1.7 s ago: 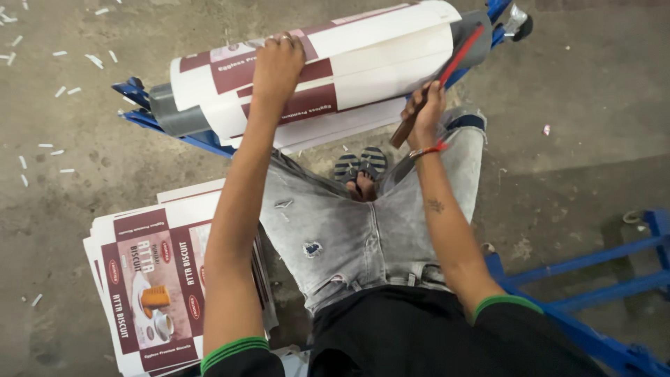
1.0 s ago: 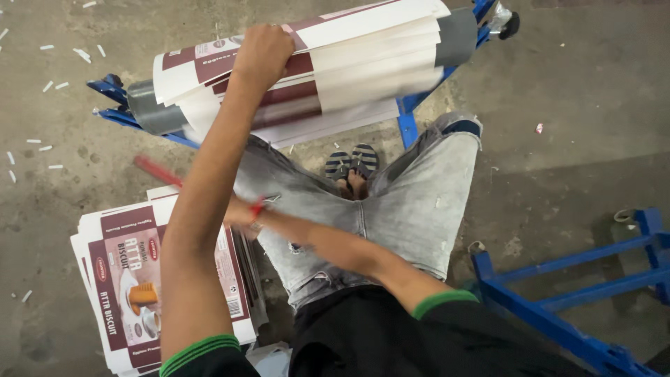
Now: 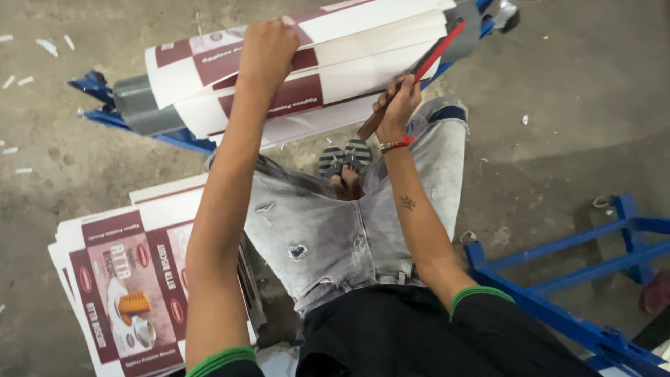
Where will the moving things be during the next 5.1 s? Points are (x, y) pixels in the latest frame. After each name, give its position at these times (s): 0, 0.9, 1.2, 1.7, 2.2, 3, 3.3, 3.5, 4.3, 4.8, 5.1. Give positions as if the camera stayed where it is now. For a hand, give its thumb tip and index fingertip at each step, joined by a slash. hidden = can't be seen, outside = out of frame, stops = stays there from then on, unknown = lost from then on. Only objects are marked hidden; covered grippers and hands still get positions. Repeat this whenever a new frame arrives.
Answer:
red blade knife with wooden handle: (411, 80) (418, 92) (261, 152) (407, 90) (240, 188) (238, 180) (407, 101) (343, 115) (307, 146) (387, 237) (413, 238)
bunch of printed biscuit carton sheets: (301, 38) (285, 33) (288, 31) (282, 33) (279, 40) (289, 36) (293, 40) (290, 34) (286, 36) (293, 38) (299, 36)
roll of printed sheets on grey tube: (301, 80) (282, 81) (290, 79) (283, 81) (278, 88) (310, 79) (318, 80) (314, 74) (305, 77) (309, 75) (428, 41)
left hand: (279, 49)/(283, 47) (272, 49)/(274, 46) (270, 53)/(271, 45) (268, 53)/(266, 44) (268, 54)/(268, 40) (272, 52)/(271, 43) (273, 56)/(272, 47) (274, 53)/(272, 45) (273, 55)/(269, 47) (273, 56)/(275, 52) (280, 59)/(282, 53)
right hand: (408, 76)/(396, 85) (421, 84)/(409, 94) (254, 141)/(256, 146) (403, 86)/(392, 97) (254, 173)/(253, 167) (248, 179)/(246, 178) (403, 99)/(391, 109) (332, 118)/(325, 119) (307, 139)/(297, 128) (368, 244)/(372, 237) (443, 106)/(414, 112)

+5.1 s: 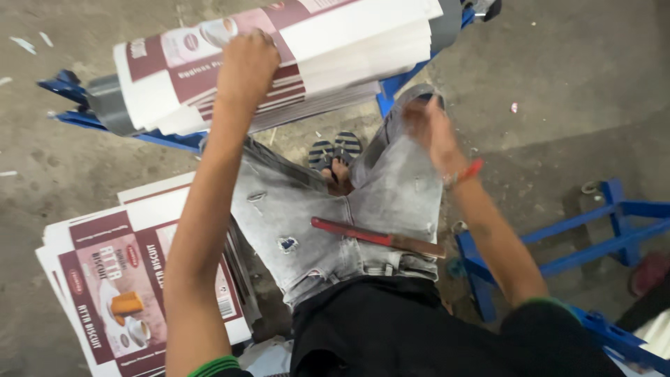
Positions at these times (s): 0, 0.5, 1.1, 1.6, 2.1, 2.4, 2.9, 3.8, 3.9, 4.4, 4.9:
bunch of printed biscuit carton sheets: (281, 37) (298, 44) (314, 95) (337, 114) (300, 120) (284, 146) (293, 178) (301, 151) (275, 127) (297, 84) (317, 67)
left hand: (263, 60)/(264, 55) (278, 91)/(277, 63) (248, 201)/(235, 170) (140, 149)/(169, 137) (209, 210)/(206, 194) (177, 237)/(168, 226) (197, 228)/(205, 214) (298, 140)/(304, 118) (317, 153)/(317, 131) (347, 211)/(342, 203) (303, 133)/(277, 117)
right hand: (432, 103)/(403, 110) (430, 3)/(411, 11) (432, 158)/(437, 147) (460, 166)/(453, 145) (344, 231)/(336, 215) (332, 334)/(323, 321) (349, 128)/(335, 119) (359, 197)/(287, 196) (338, 186)/(282, 173) (291, 46)/(274, 17) (395, 1)/(390, 5)

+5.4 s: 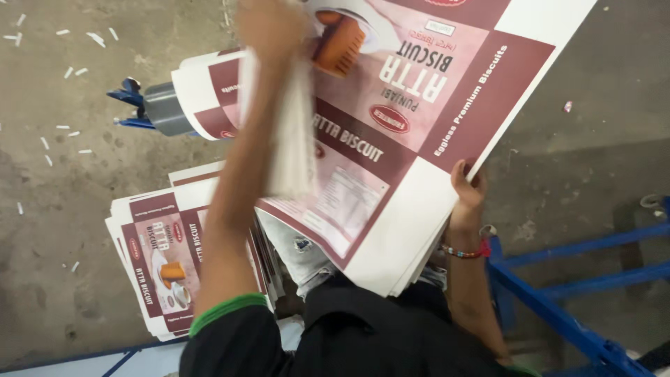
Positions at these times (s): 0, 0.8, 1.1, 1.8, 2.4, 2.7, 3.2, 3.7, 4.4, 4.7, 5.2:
red blade knife with wooden handle: (407, 254) (407, 254) (407, 254) (407, 254) (407, 254) (407, 254) (405, 247) (452, 135) (415, 88) (292, 158) (452, 62)
bunch of printed biscuit carton sheets: (382, 115) (377, 92) (372, 69) (210, 183) (216, 259) (215, 248) (196, 259) stops
roll of printed sheets on grey tube: (225, 96) (225, 96) (225, 96) (225, 96) (225, 96) (225, 96) (225, 96) (333, 65) (354, 58) (355, 66) (345, 59)
left hand: (324, 27)/outside (256, 175)/(249, 155) (277, 157)/(264, 146) (208, 298)/(205, 299) (234, 319)/(232, 334) (228, 310)/(226, 325) (219, 188)/(209, 181) (302, 39)/(284, 30) (319, 31)/(307, 21) (323, 42)/(318, 27) (293, 28)/(299, 13)
right hand: (462, 160)/(459, 164) (499, 129)/(509, 112) (474, 138)/(501, 122) (290, 200)/(292, 172) (210, 229)/(205, 217) (322, 200)/(325, 189) (406, 259)/(403, 238) (454, 142)/(450, 137) (419, 65)/(421, 63) (293, 164)/(289, 152) (447, 60)/(452, 62)

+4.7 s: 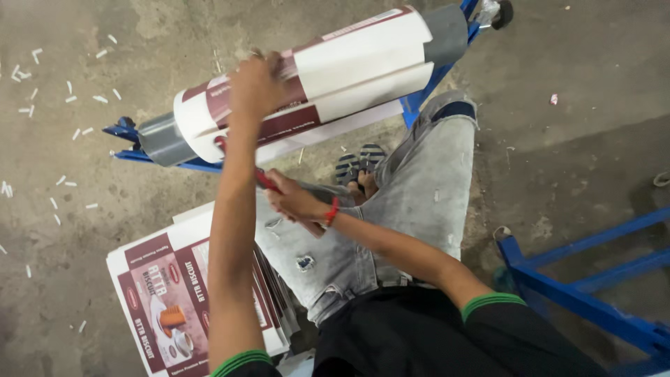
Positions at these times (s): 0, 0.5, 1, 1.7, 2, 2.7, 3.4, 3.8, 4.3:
red blade knife with wooden handle: (270, 185) (405, 75) (389, 92) (343, 122) (361, 111) (420, 88) (345, 127) (414, 110) (322, 142)
bunch of printed biscuit carton sheets: (304, 65) (287, 54) (289, 50) (297, 55) (294, 59) (294, 56) (293, 57) (304, 55) (298, 59)
left hand: (282, 73)/(276, 61) (252, 65)/(256, 51) (270, 64)/(266, 56) (282, 90)/(267, 59) (282, 85)/(266, 54) (268, 78)/(264, 64) (273, 74)/(263, 50) (268, 75)/(272, 67) (274, 92)/(265, 62)
right hand: (271, 191)/(266, 180) (400, 74)/(405, 75) (382, 84)/(389, 85) (341, 109)/(340, 117) (359, 88)/(362, 85) (407, 83)/(411, 83) (339, 122)/(344, 125) (406, 108)/(412, 108) (312, 125)/(320, 124)

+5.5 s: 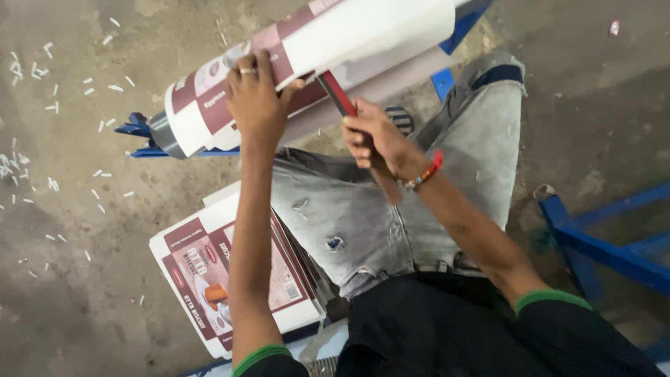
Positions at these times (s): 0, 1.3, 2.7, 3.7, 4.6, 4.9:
red blade knife with wooden handle: (359, 134) (365, 114) (372, 91) (361, 104) (359, 117) (382, 116)
bunch of printed biscuit carton sheets: (304, 47) (301, 35) (293, 12) (295, 41) (301, 36) (307, 26)
roll of printed sheets on grey tube: (312, 84) (316, 73) (311, 68) (304, 75) (306, 73) (311, 70)
left hand: (300, 84)/(263, 53) (283, 66)/(263, 38) (260, 37)/(258, 31) (273, 65)/(255, 35) (283, 78)/(266, 34) (276, 55)/(266, 29)
right hand: (346, 119)/(349, 121) (351, 94)/(355, 97) (362, 104)/(366, 104) (353, 97)/(359, 102) (346, 103)/(352, 102) (373, 110)/(372, 108)

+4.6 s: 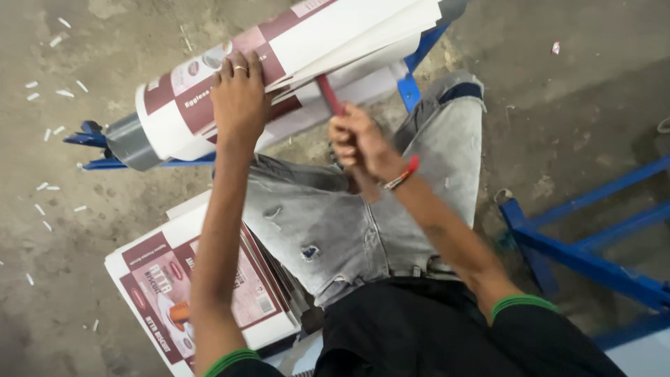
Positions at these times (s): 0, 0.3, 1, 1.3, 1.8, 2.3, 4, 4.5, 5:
red blade knife with wooden handle: (347, 136) (371, 143) (419, 254) stops
bunch of printed biscuit carton sheets: (285, 52) (291, 43) (305, 106) (319, 102) (339, 95) (274, 129) (319, 132) (341, 125) (294, 80)
roll of printed sheets on grey tube: (291, 90) (296, 87) hidden hidden hidden hidden (290, 25) hidden hidden
left hand: (267, 93)/(250, 50) (260, 71)/(250, 44) (322, 188)/(319, 160) (287, 206)/(256, 191) (176, 187)/(191, 170) (221, 233)/(215, 226) (322, 151)/(330, 131) (378, 214)/(377, 206) (291, 154)/(291, 146)
right hand: (331, 120)/(337, 119) (358, 127)/(357, 125) (430, 59)/(431, 47) (446, 116)/(444, 96) (475, 93)/(463, 76) (345, 259)/(343, 260) (363, 185)/(310, 194) (338, 84)/(294, 66) unknown

